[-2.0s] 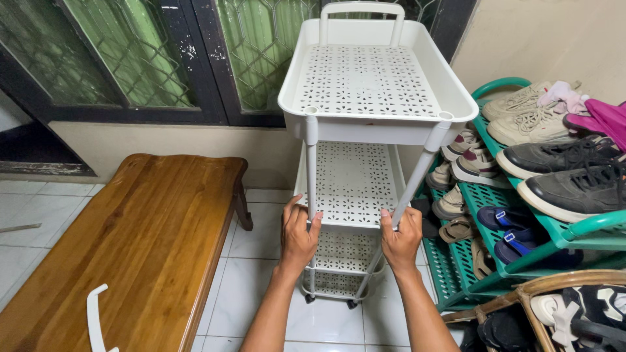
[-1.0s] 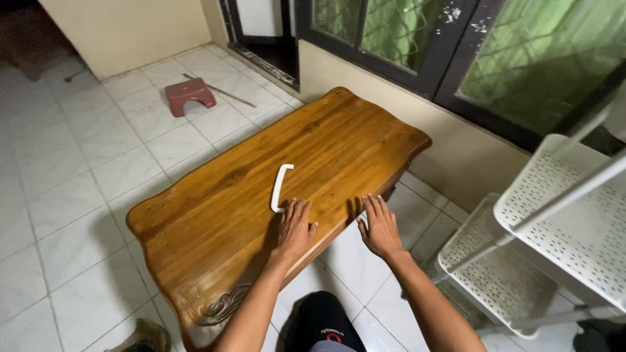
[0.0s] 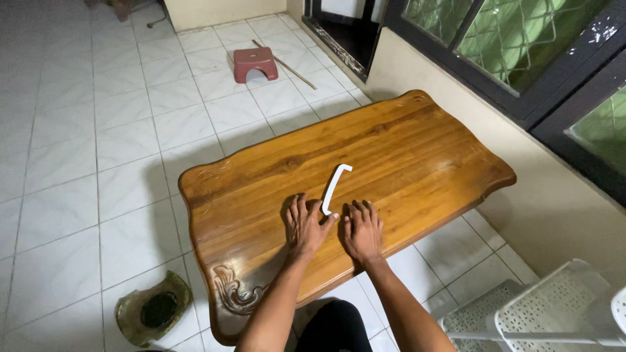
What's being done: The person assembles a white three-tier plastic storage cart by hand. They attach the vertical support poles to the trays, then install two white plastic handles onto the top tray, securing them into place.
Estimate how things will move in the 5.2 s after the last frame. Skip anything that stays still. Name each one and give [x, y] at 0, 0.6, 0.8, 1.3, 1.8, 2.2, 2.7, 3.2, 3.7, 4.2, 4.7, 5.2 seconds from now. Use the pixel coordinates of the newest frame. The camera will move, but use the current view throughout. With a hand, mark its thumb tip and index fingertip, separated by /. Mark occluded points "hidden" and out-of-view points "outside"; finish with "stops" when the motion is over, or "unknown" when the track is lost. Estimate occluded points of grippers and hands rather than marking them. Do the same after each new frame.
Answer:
white plastic cart handle: [332, 188] [332, 206] [331, 208] [340, 206] [397, 198] [544, 243] outside outside outside outside outside outside
left hand: [334, 216]/[318, 203] [306, 210]/[308, 197] [305, 208]/[304, 199] [311, 209]/[307, 198] [351, 192]/[355, 186] [452, 219]/[463, 204] [556, 281]/[592, 281] outside outside outside outside outside
right hand: [347, 219]/[350, 204] [355, 217]/[359, 202] [357, 217]/[360, 207] [366, 211]/[370, 206] [435, 219]/[432, 210] [612, 286]/[613, 259] outside outside outside outside outside outside

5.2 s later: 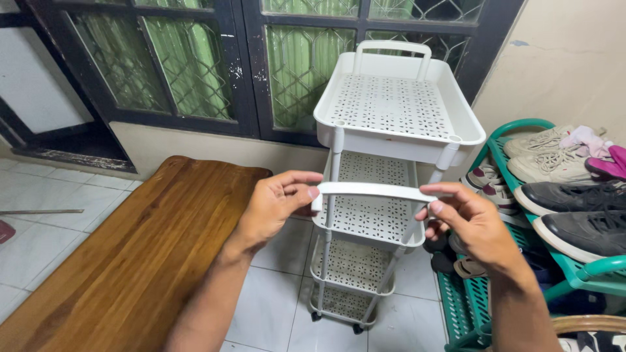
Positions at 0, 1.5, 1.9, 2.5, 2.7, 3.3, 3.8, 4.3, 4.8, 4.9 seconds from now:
white plastic cart handle: [374, 190] [391, 96] [390, 98] [392, 97] [392, 97] [398, 101] [398, 105] stops
left hand: [312, 191]/[320, 179] [346, 135]/[342, 98] [345, 130]/[341, 98] [349, 129]/[344, 94] [354, 130]/[348, 92] [353, 129]/[345, 93] [352, 129]/[344, 93] [352, 129]/[344, 93] [361, 130]/[362, 87] [371, 131]/[381, 87]
right hand: [436, 206]/[425, 191] [440, 105]/[432, 90] [439, 108]/[432, 92] [442, 107]/[433, 93] [443, 107]/[434, 95] [455, 115]/[446, 101] [459, 122]/[452, 107] [463, 133]/[461, 106] [436, 156]/[461, 105] [434, 155]/[462, 105]

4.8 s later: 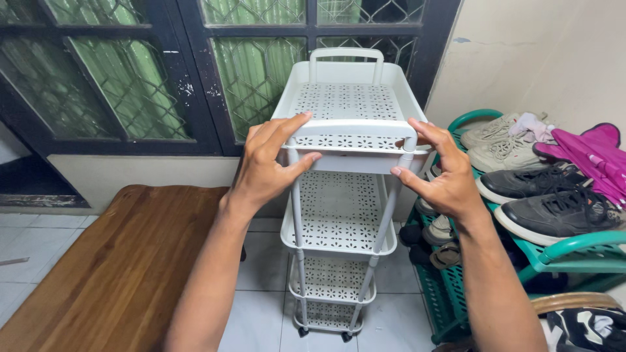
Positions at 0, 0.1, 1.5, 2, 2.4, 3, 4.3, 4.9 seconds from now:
left hand: [316, 157]/[309, 115] [326, 157]/[329, 114] [334, 156]/[338, 114] [333, 156]/[338, 117] [332, 158]/[333, 114] [312, 153]/[298, 116] [316, 156]/[305, 118] [341, 131]/[321, 133]
right hand: [395, 174]/[413, 123] [393, 173]/[413, 123] [393, 160]/[409, 128] [393, 159]/[410, 128] stops

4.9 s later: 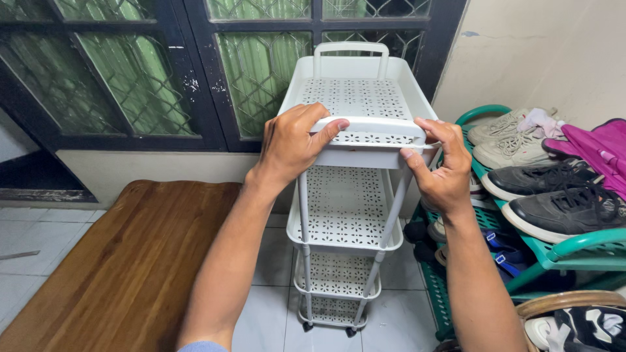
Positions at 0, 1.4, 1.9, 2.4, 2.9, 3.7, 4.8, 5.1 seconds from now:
left hand: [345, 126]/[325, 128] [350, 41]/[361, 69] [323, 114]/[318, 114] [311, 116]/[307, 127] [314, 113]/[310, 124] [314, 116]/[311, 125] [327, 101]/[312, 121] [328, 101]/[317, 120]
right hand: [402, 154]/[419, 124] [402, 153]/[420, 123] [405, 151]/[418, 120] [432, 21]/[409, 47] [384, 69]/[379, 101] [397, 120]/[397, 124] [405, 121]/[407, 130] [407, 121]/[408, 130]

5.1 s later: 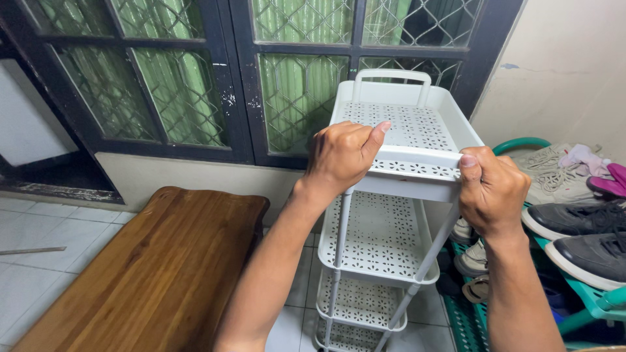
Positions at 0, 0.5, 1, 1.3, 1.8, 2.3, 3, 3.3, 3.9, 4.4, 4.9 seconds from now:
left hand: [387, 129]/[370, 146] [394, 137]/[370, 152] [398, 129]/[370, 157] [399, 128]/[368, 160] [331, 199]/[306, 172] [349, 239]/[346, 242] [365, 215]/[348, 236] [364, 224]/[341, 233] [363, 224]/[342, 232] [361, 214]/[351, 233] [361, 217]/[349, 236]
right hand: [466, 153]/[463, 162] [466, 154]/[464, 162] [465, 158]/[464, 164] [468, 157]/[465, 166] [487, 208]/[508, 178] [412, 267]/[415, 266] [416, 266]/[418, 269] [414, 265]/[417, 269] [414, 266]/[417, 269] [423, 258]/[434, 255] [428, 215]/[437, 238]

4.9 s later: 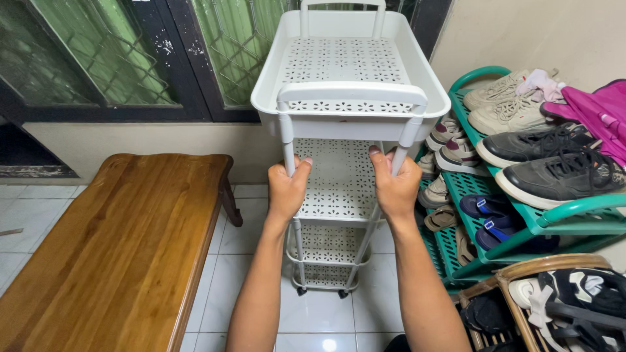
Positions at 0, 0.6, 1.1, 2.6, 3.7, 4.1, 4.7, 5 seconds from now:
left hand: [308, 162]/[298, 183] [309, 162]/[298, 182] [313, 160]/[302, 179] [306, 230]/[304, 238] [306, 228]/[305, 237] [307, 229]/[305, 240] [278, 262]/[270, 254] [316, 274]/[301, 264]
right hand: [374, 153]/[383, 175] [381, 150]/[384, 173] [375, 159]/[389, 177] [373, 166]/[385, 179] [353, 227]/[354, 238] [358, 228]/[356, 236] [351, 228]/[352, 237] [352, 228]/[352, 237]

